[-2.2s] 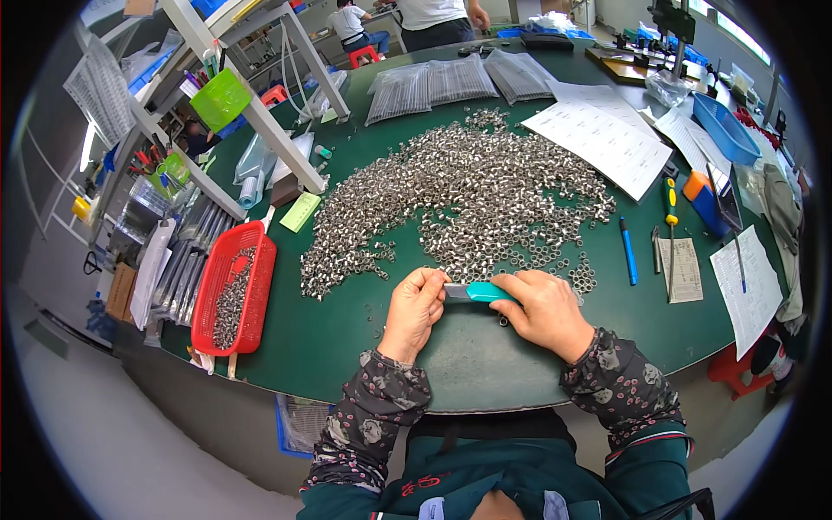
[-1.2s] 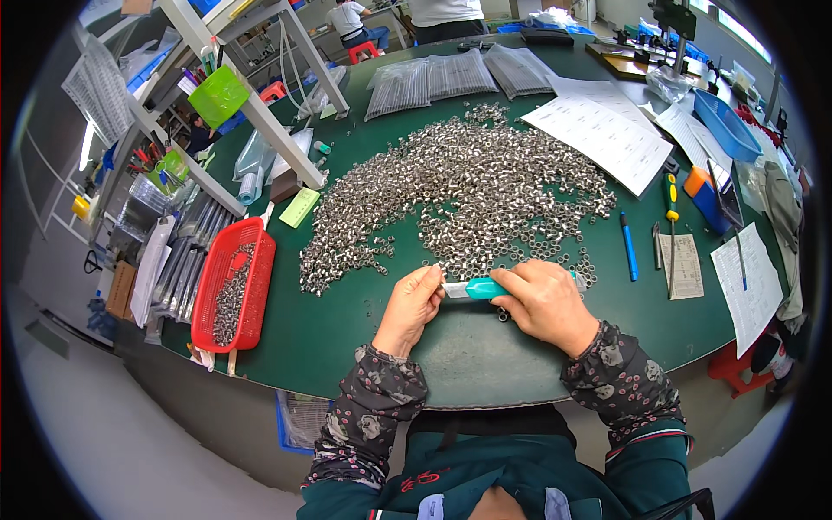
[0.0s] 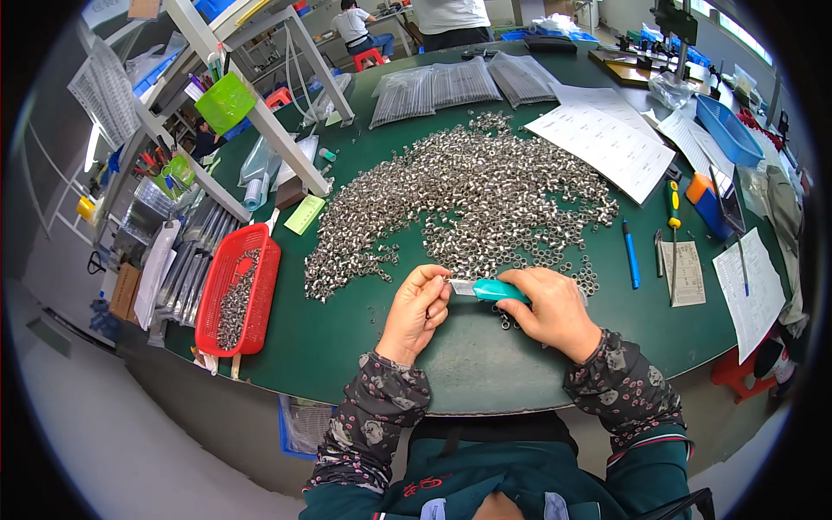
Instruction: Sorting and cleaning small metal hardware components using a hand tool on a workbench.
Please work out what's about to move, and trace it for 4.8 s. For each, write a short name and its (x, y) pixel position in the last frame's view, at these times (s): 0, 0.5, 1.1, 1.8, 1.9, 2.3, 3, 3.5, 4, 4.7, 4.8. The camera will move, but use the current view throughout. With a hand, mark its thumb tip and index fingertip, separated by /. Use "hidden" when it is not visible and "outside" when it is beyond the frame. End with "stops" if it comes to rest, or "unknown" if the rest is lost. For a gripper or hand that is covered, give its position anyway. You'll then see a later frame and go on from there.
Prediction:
teal utility knife: (497, 291) (496, 293) (495, 291) (499, 286) (486, 318) (488, 305) (512, 276) (508, 278) stops
handful of small metal rings: (447, 279) (448, 280) (450, 285) (445, 278) (441, 279) (421, 302) hidden hidden hidden hidden hidden
small silver metal ring: hidden hidden hidden hidden hidden hidden (388, 332) (388, 332) (388, 332) (422, 297) (435, 275)
left hand: (437, 279)/(446, 272) (441, 279)/(445, 273) (442, 283)/(448, 278) (434, 274)/(447, 279) (430, 270)/(443, 277) (415, 270)/(426, 273) (203, 304)/(205, 304) (229, 308)/(213, 287) (372, 331)/(368, 314) (425, 302)/(421, 297) (433, 280)/(436, 277)
right hand: (501, 305)/(504, 284) (499, 305)/(503, 288) (501, 306)/(503, 285) (510, 303)/(506, 277) (509, 322)/(497, 302) (506, 320)/(496, 298) (522, 289)/(521, 262) (522, 290)/(521, 263) (513, 299)/(512, 273) stops

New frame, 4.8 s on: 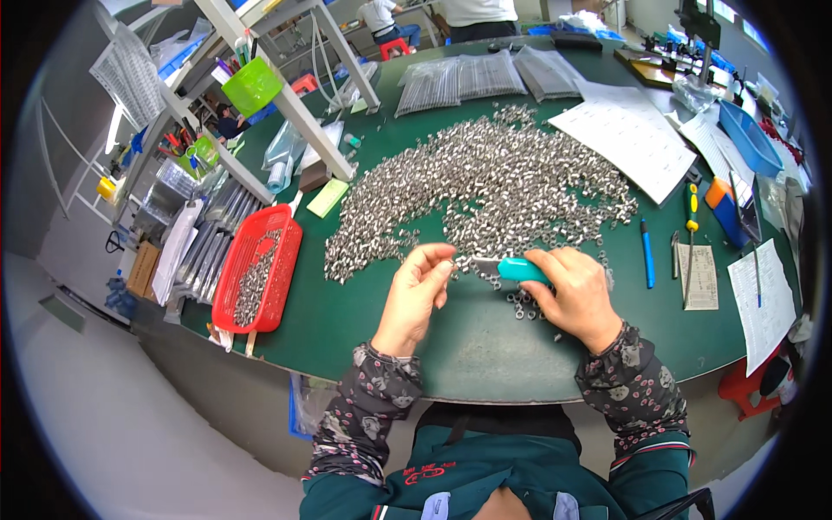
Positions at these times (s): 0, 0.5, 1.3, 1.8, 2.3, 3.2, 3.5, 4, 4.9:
teal utility knife: (521, 270) (506, 284) stops
small silver metal ring: (454, 260) (462, 269) (460, 278) (459, 279) (445, 264) (461, 270) (460, 272) (458, 277) (456, 281)
left hand: (451, 266)/(454, 263) (453, 265)/(462, 265) (453, 264)/(461, 276) (451, 261)/(462, 278) (433, 257)/(447, 271) (452, 268)/(458, 263) (452, 269)/(460, 270) (451, 266)/(461, 273) (449, 265)/(459, 280)
right hand: (530, 286)/(532, 259) (515, 300)/(510, 277) (515, 302)/(512, 278) (517, 302)/(511, 277) (521, 301)/(515, 273) (514, 300)/(511, 275) stops

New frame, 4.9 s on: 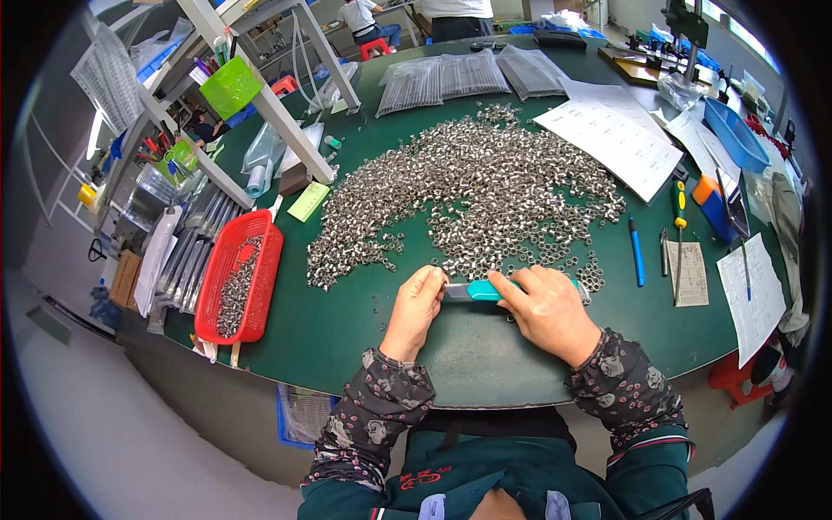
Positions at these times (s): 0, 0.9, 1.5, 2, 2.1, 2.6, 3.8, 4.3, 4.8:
teal utility knife: (489, 290) (494, 289) (495, 285) (492, 291) (493, 290) (492, 287) (486, 312) (499, 285) (495, 293)
small silver metal ring: (443, 286) (454, 303) (447, 274) (448, 278) (448, 280) (447, 285) (435, 271) (448, 271) (451, 287)
left hand: (436, 269)/(446, 284) (452, 290)/(452, 306) (436, 273)/(440, 271) (442, 278)/(446, 272) (442, 278)/(446, 274) (440, 279)/(447, 278) (420, 263)/(434, 272) (437, 274)/(442, 265) (445, 277)/(449, 278)
right hand: (503, 306)/(495, 279) (522, 291)/(492, 274) (509, 302)/(498, 271) (502, 306)/(493, 282) (503, 307)/(494, 282) (505, 303)/(494, 274) (511, 316)/(490, 297) (508, 300)/(506, 272) (507, 307)/(504, 283)

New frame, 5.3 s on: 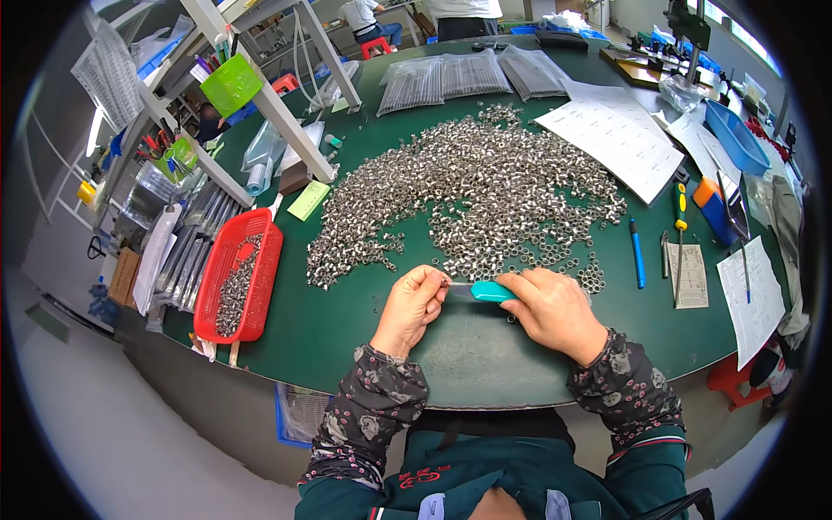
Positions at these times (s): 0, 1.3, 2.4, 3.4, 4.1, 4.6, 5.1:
teal utility knife: (494, 291) (501, 280) (500, 283) (507, 269) (516, 259) (500, 284) (497, 287)
left hand: (436, 269)/(445, 281) (434, 268)/(445, 270) (441, 275)/(445, 267) (437, 273)/(446, 271) (481, 294)/(482, 286) (439, 270)/(447, 265) (442, 270)/(451, 270)
right hand: (506, 306)/(504, 285) (512, 299)/(511, 270) (512, 298)/(509, 273) (518, 286)/(517, 259) (523, 278)/(528, 251) (510, 298)/(508, 275) (505, 301)/(505, 284)

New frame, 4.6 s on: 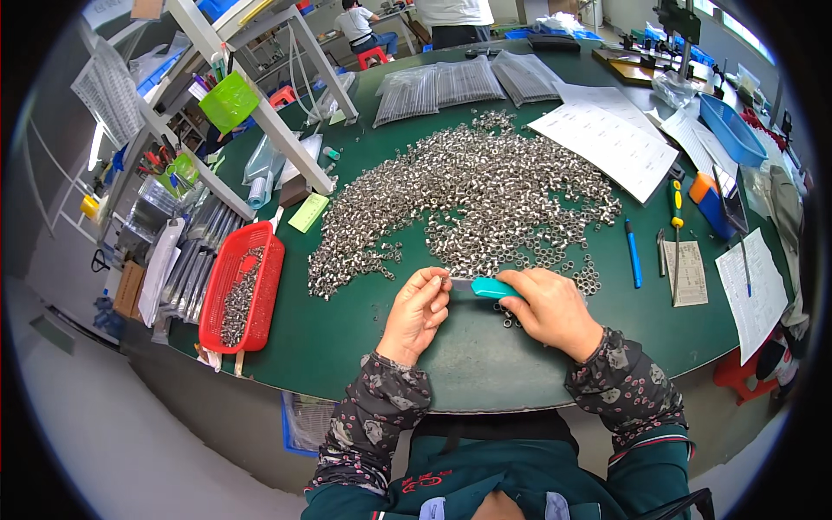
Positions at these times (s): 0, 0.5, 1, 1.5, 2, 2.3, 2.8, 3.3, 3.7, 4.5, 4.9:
small silver metal ring: (447, 278) (448, 283) (448, 285) (445, 290) (452, 300) (448, 280) (448, 280) (448, 283) (440, 275) (446, 280) (446, 280)
left hand: (435, 278)/(443, 272) (438, 277)/(448, 276) (436, 276)/(446, 283) (437, 274)/(446, 290) (448, 285)/(452, 300) (437, 280)/(443, 280) (444, 282)/(443, 273) (442, 283)/(445, 276) (428, 275)/(437, 271) (437, 279)/(445, 272) (441, 278)/(443, 278)

